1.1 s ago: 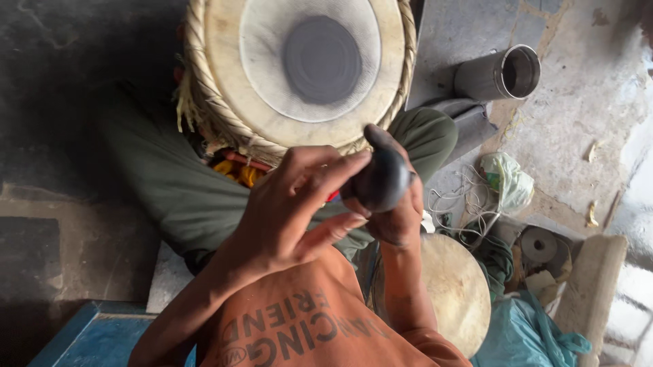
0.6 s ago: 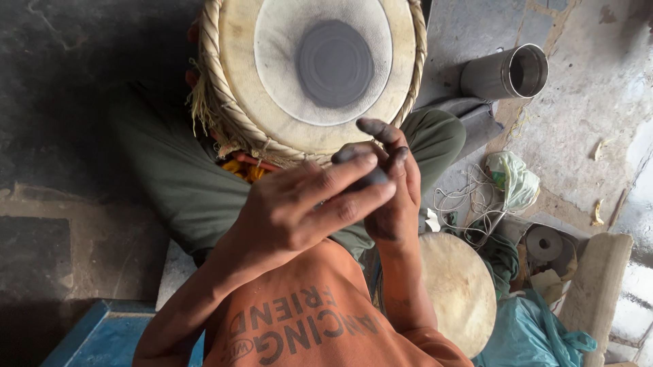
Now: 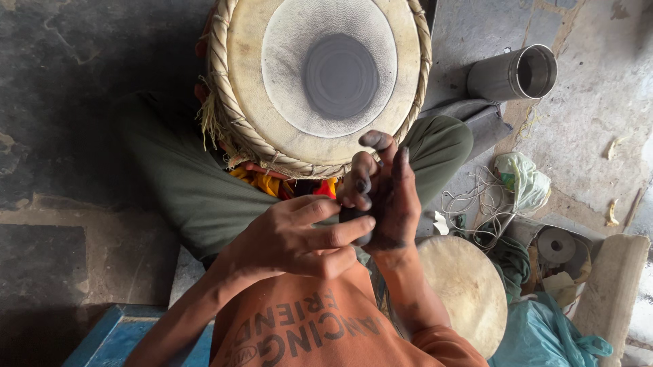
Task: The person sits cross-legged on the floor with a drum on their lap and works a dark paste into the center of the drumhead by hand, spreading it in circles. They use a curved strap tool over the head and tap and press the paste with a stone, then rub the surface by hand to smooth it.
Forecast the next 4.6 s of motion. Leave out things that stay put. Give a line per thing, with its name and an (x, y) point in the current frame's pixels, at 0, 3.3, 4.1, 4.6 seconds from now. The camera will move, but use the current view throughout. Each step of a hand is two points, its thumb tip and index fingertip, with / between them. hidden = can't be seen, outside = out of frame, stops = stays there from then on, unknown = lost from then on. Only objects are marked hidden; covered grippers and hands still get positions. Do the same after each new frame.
smooth black polishing stone: (356, 221) (379, 1) outside outside
right hand: (408, 151)/(370, 143) (370, 18)/(367, 10) (306, 53)/(306, 34) outside

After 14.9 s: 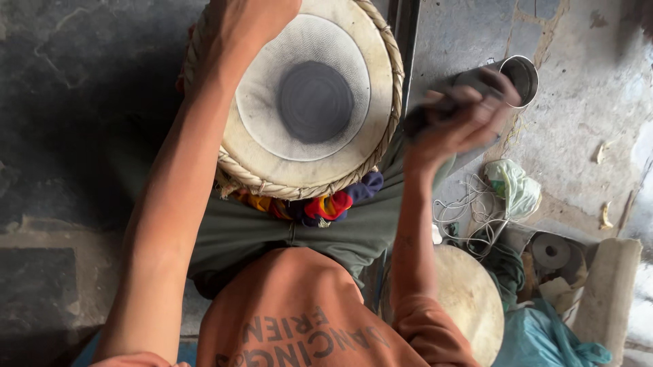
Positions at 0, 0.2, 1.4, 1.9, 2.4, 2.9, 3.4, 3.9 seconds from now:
smooth black polishing stone: (422, 119) hidden hidden hidden hidden hidden outside hidden
right hand: (469, 100)/(466, 79) (337, 78)/(335, 72) (299, 93)/(307, 95) (284, 136)/(288, 129) (295, 89)/(305, 88) (303, 45)/(310, 44) outside outside/(341, 2)

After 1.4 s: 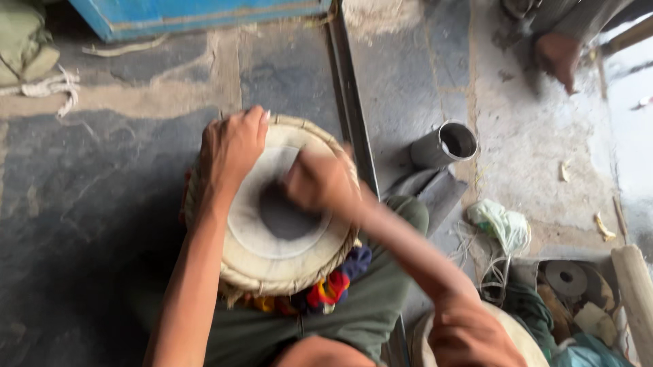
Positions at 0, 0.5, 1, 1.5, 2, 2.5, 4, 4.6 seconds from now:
tabla drum with black center spot: (278, 202) (276, 201) (276, 201) (273, 200) (276, 200) (281, 193) (279, 181) (262, 202)
smooth black polishing stone: hidden hidden hidden hidden (295, 90) hidden (422, 212) (436, 228)
left hand: (266, 114)/(257, 121) (264, 115)/(256, 122) (264, 113)/(256, 120) (262, 117)/(257, 118) (261, 113)/(258, 117) (268, 108)/(260, 114) (210, 120)/(210, 123) (209, 159)/(181, 130)
right hand: (281, 200)/(288, 200) (277, 237)/(280, 230) (279, 195)/(286, 193) (276, 166)/(281, 163) (282, 126)/(286, 128) (295, 125)/(297, 130) (413, 216)/(417, 212) (427, 211)/(442, 208)

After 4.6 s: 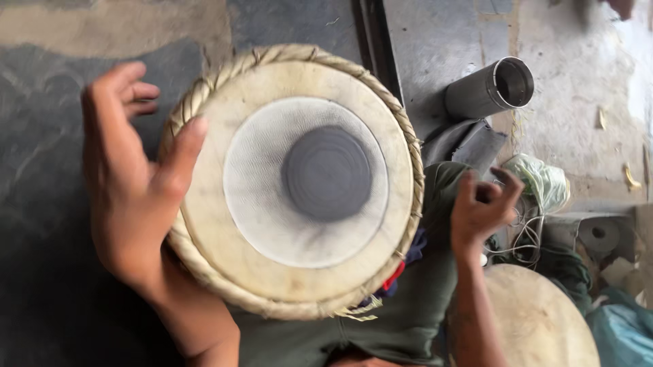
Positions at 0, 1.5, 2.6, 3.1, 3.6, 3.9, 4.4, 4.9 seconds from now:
tabla drum with black center spot: (296, 181) (298, 181) (301, 182) (307, 178) (306, 179) (309, 175) (312, 181) (312, 181)
left hand: (212, 120)/(157, 71) (246, 149)/(212, 82) (258, 148)/(219, 94) (257, 151)/(220, 95) (255, 151)/(217, 102) (255, 157)/(216, 109) (260, 156)/(222, 116) (262, 158)/(220, 122)
right hand: (476, 172)/(495, 168) (275, 180)/(279, 165) (294, 123)/(298, 108) (278, 257)/(274, 236) (301, 138)/(306, 119) (284, 256)/(282, 229) (343, 109)/(350, 93) (293, 234)/(293, 202)

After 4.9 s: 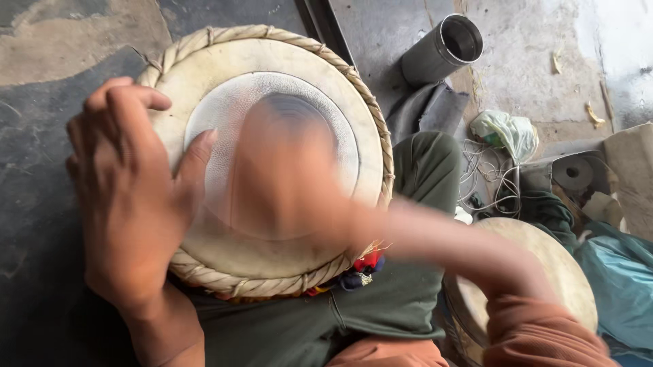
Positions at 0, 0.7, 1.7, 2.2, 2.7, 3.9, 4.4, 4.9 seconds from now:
tabla drum with black center spot: (267, 159) (270, 163) (271, 152) (273, 158) (266, 155) (255, 154) stops
smooth black polishing stone: hidden hidden (362, 49) (282, 24) hidden hidden hidden hidden
left hand: (211, 145)/(153, 110) (217, 138)/(165, 113) (301, 127)/(237, 54) (359, 223)/(334, 181) (292, 143)/(282, 157) (396, 96)/(390, 96) (372, 64)/(366, 64) unknown
right hand: (259, 217)/(256, 186) (250, 136)/(257, 107) outside (305, 40)/(285, 37) (323, 56)/(301, 10) (324, 36)/(299, 2) (316, 29)/outside (318, 41)/(295, 2)

